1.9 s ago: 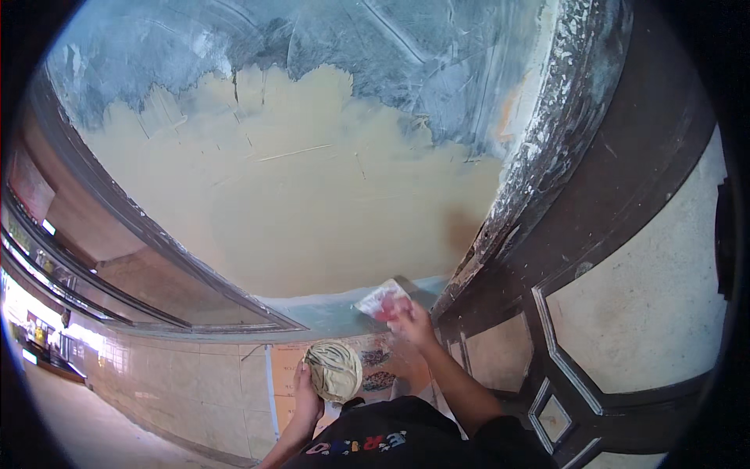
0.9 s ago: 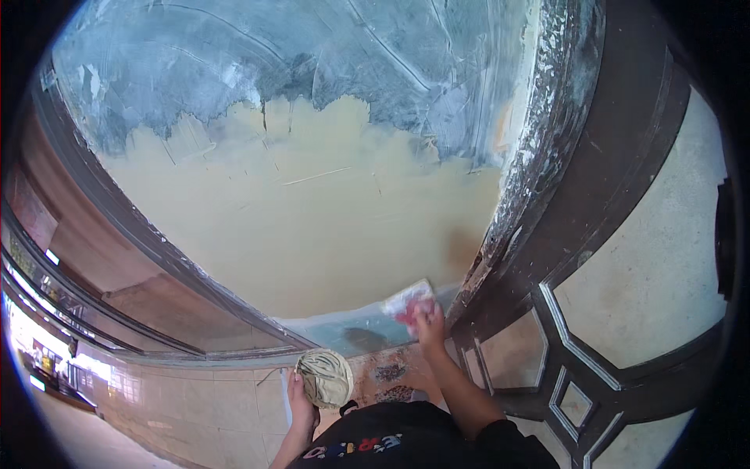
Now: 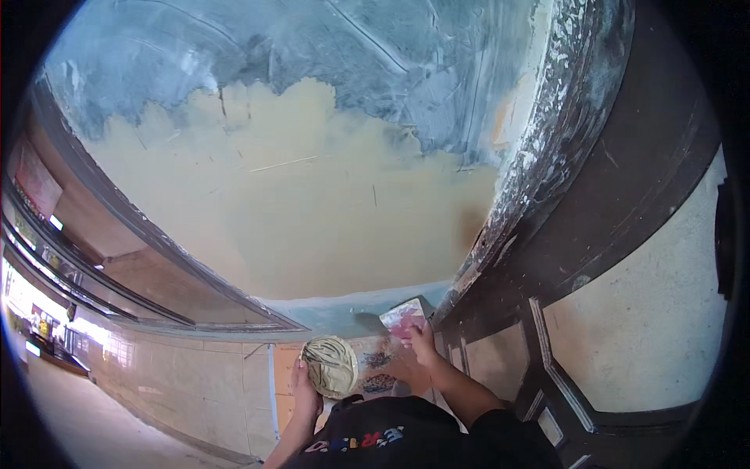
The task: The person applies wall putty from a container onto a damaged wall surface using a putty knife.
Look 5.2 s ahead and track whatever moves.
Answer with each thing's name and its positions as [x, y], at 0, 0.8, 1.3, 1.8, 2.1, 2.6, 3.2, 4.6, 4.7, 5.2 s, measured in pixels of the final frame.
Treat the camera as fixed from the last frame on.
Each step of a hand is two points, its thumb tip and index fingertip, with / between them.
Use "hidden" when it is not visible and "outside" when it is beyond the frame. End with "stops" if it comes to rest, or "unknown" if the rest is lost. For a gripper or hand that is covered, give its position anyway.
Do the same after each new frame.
round putty container: [329, 367] [335, 366] [345, 340] [323, 337] [325, 341] [319, 356] [335, 355] [318, 347] [316, 345] [325, 341]
red putty scraper: [404, 320] [419, 308] [405, 301] [398, 289] [390, 290] [403, 283] [411, 289] [352, 332] [349, 331] [358, 338]
left hand: [302, 361]/[307, 350] [305, 362]/[314, 352] [302, 342]/[327, 328] [271, 334]/[305, 314] [284, 339]/[313, 320] [292, 340]/[327, 324] [268, 346]/[347, 317] [311, 375]/[304, 299] [311, 375]/[302, 299] [300, 355]/[311, 299]
right hand: [409, 322]/[412, 320] [427, 303]/[428, 309] [414, 304]/[412, 299] [411, 300]/[415, 287] [403, 302]/[406, 289] [420, 287]/[428, 278] [426, 292]/[433, 282] [362, 322]/[366, 305] [357, 326]/[361, 307] [369, 329]/[367, 314]

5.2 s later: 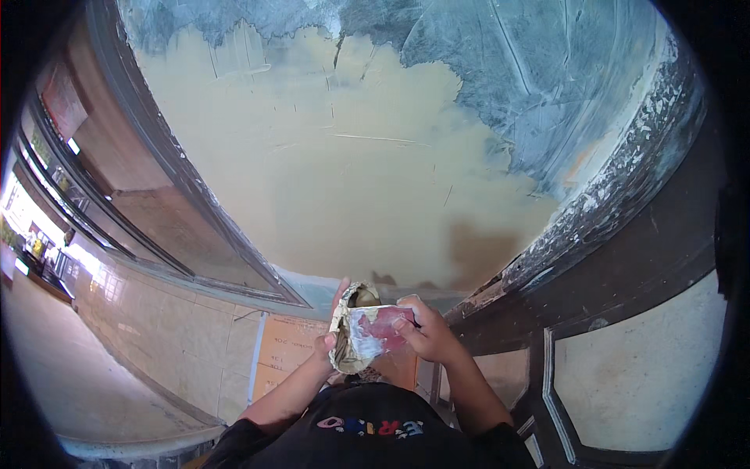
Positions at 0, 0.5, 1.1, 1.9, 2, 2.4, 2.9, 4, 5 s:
round putty container: [347, 328] [355, 331] [322, 330] [284, 327] [287, 329] [293, 329] [303, 333] [303, 337] [311, 350]
red putty scraper: [380, 331] [400, 315] [453, 275] [528, 214] [545, 201] [535, 193] [519, 224] [509, 231] [530, 196]
left hand: [321, 339]/[338, 282] [311, 322]/[353, 296] unknown
right hand: [394, 324]/[393, 308] [422, 313]/[421, 299] [458, 294]/[470, 288] [508, 243]/[521, 215] [523, 229]/[537, 200] [514, 223]/[523, 190] [500, 245]/[509, 217] [484, 256]/[492, 230] [509, 227]/[512, 194]

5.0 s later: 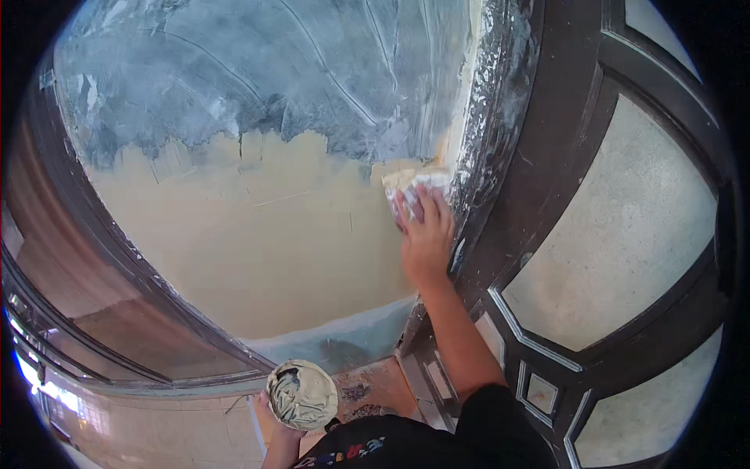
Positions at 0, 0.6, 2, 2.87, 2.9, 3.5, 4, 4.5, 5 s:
round putty container: [301, 395] [315, 395] [270, 394] [262, 377] [262, 378] [253, 382] hidden hidden hidden
red putty scraper: [416, 195] [407, 256] [346, 338] [303, 354] [294, 357] [313, 380] [334, 334] [367, 353] [408, 189]
left hand: [258, 391]/[291, 369] [269, 392]/[303, 369] [229, 386]/[263, 369] [219, 366]/[255, 350] [219, 366]/[255, 351] [209, 376]/[255, 350] unknown
right hand: [410, 225]/[401, 199] [403, 280]/[394, 262] [359, 339]/[356, 328] [310, 364]/[308, 355] [308, 365]/[305, 355] [316, 361]/[311, 354] [347, 325]/[343, 322] [381, 349]/[377, 347] [408, 217]/[399, 195]

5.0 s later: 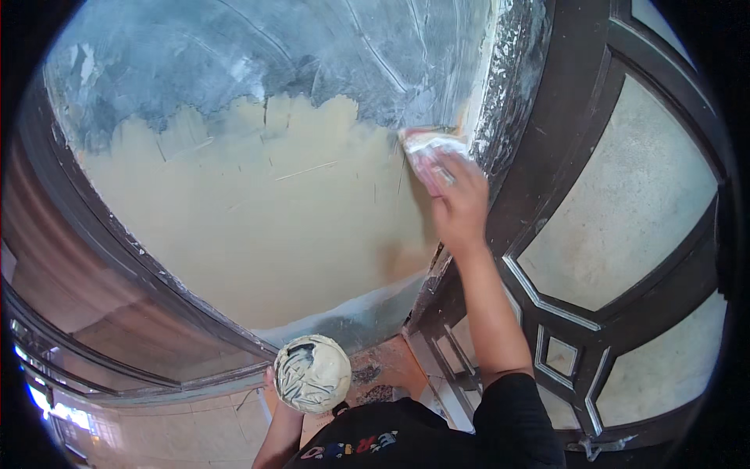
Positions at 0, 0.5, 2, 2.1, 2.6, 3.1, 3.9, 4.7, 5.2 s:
round putty container: hidden [322, 369] [328, 360] [331, 354] [328, 346] [299, 361] [273, 371] [276, 389] [289, 383]
red putty scraper: [434, 158] [420, 231] [396, 306] [394, 297] [361, 321] [362, 311] [295, 368] [388, 285] [471, 181]
right hand: [434, 187]/[426, 165] [422, 259]/[412, 243] [404, 309]/[396, 307] [408, 295]/[400, 293] [373, 326]/[364, 316] [374, 314]/[374, 305] [310, 366]/[307, 353] [406, 288]/[403, 270] [469, 196]/[477, 177]

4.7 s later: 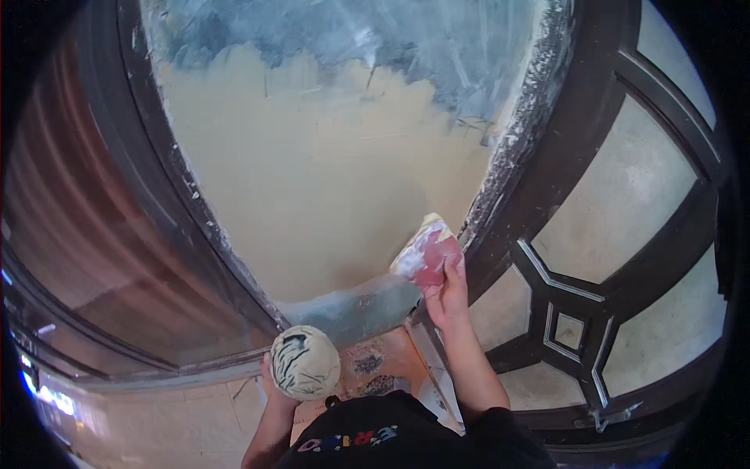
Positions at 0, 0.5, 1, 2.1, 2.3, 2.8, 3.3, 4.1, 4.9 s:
round putty container: [305, 362] [318, 356] [332, 352] [351, 336] [363, 328] [371, 326] [371, 337] [390, 336] [395, 324]
red putty scraper: [428, 253] [499, 169] [485, 167] [480, 160] [461, 151] [448, 153] [478, 133] [428, 259] [423, 292]
left hand: [262, 350]/[295, 335] [274, 344]/[307, 330] [290, 343]/[320, 328] [303, 333]/[334, 309] [319, 320]/[353, 302] [324, 317]/[360, 300] [327, 330]/[358, 311] [342, 337]/[374, 313] [346, 322]/[379, 298]
right hand: [446, 256]/[441, 241] [497, 181]/[503, 167] [477, 185]/[488, 163] [470, 183]/[469, 167] [455, 176]/[451, 161] [442, 180]/[441, 161] [468, 157]/[467, 137] [438, 263]/[432, 250] [435, 300]/[428, 291]

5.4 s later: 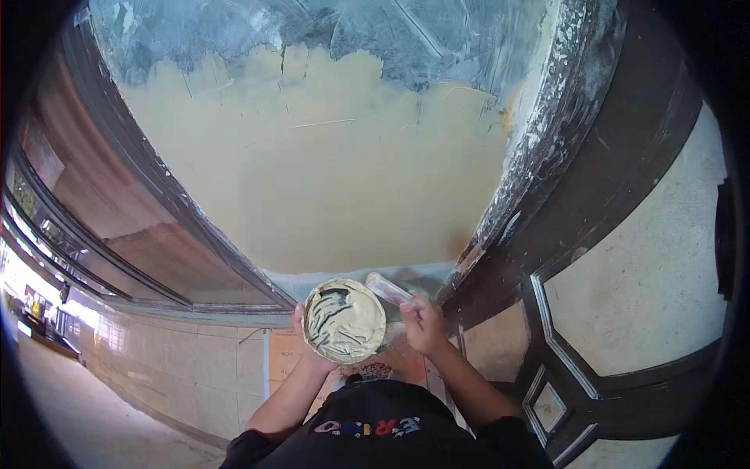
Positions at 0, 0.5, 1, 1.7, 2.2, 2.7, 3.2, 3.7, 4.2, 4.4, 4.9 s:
round putty container: [343, 321] [342, 323] [340, 325] [333, 318] [308, 304] [308, 298] [304, 300] [287, 309] [286, 314] [285, 314] [295, 314]
red putty scraper: [393, 292] [412, 281] [406, 305] [372, 299] [302, 297] [338, 280] [453, 218] [468, 136] [446, 115] [435, 138] [470, 121]
left hand: [293, 302]/[338, 289] [291, 304]/[335, 290] [281, 308]/[321, 292] [281, 302]/[333, 286] [266, 290]/[311, 278] [267, 274]/[313, 269] [261, 279]/[303, 270] [254, 292]/[288, 283] [254, 301]/[283, 289] [252, 301]/[282, 287] [265, 297]/[295, 288]
right hand: [404, 304]/[400, 293] [423, 289]/[421, 280] [414, 295]/[406, 285] [385, 288]/[386, 272] [317, 306]/[311, 291] [349, 286]/[347, 270] [464, 236]/[479, 214] [472, 182]/[456, 145] [434, 152]/[416, 122] [427, 171]/[409, 143] [463, 161]/[453, 127]

